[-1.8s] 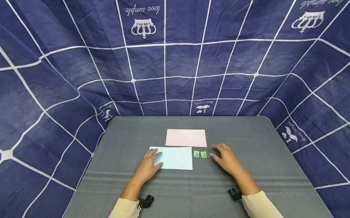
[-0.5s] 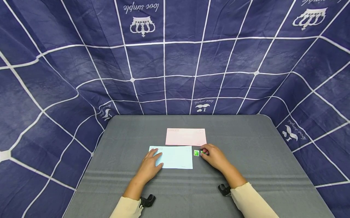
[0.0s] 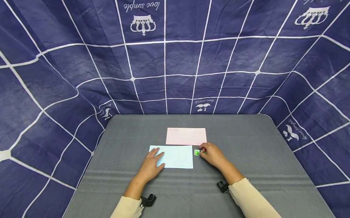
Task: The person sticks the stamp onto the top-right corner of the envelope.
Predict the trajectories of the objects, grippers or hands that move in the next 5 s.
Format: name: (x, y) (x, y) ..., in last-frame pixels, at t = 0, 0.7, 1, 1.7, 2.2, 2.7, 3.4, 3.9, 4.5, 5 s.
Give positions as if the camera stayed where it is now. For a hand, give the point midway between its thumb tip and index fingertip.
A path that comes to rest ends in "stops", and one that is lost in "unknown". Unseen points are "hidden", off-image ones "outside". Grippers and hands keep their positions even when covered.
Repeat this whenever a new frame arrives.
green postage stamp: (197, 153) (197, 153) (197, 153) (197, 152) (196, 151) (194, 150) (189, 150) (188, 150) (186, 149) (185, 149)
right hand: (198, 154) (199, 153) (200, 153) (200, 152) (199, 151) (195, 150) (190, 150) (190, 149) stops

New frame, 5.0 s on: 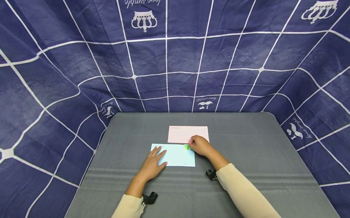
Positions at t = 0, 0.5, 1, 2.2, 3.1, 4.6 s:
right hand: (189, 147) (189, 146) (188, 146) (188, 146) (189, 144) (197, 142)

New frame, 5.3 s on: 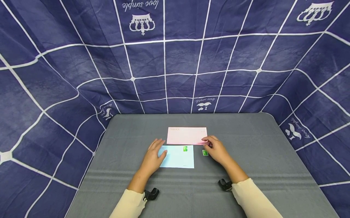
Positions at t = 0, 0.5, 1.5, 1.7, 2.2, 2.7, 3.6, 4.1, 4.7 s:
left hand: (163, 147) (166, 146) (170, 141) (172, 139) (173, 137) (175, 137) (180, 139) stops
right hand: (202, 144) (204, 146) (207, 153) (207, 153) (207, 153) (207, 154) (208, 153) stops

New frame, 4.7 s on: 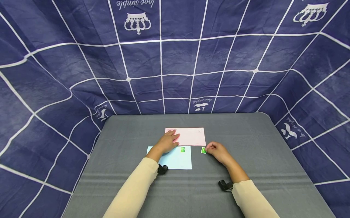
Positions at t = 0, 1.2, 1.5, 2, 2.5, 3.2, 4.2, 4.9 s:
green postage stamp: (204, 150) (206, 144) (205, 141) (203, 138) (201, 135) (200, 131) (197, 130) (196, 130)
right hand: (206, 152) (207, 144) (206, 141) (204, 139) (203, 136) (201, 131) (199, 130) (198, 129)

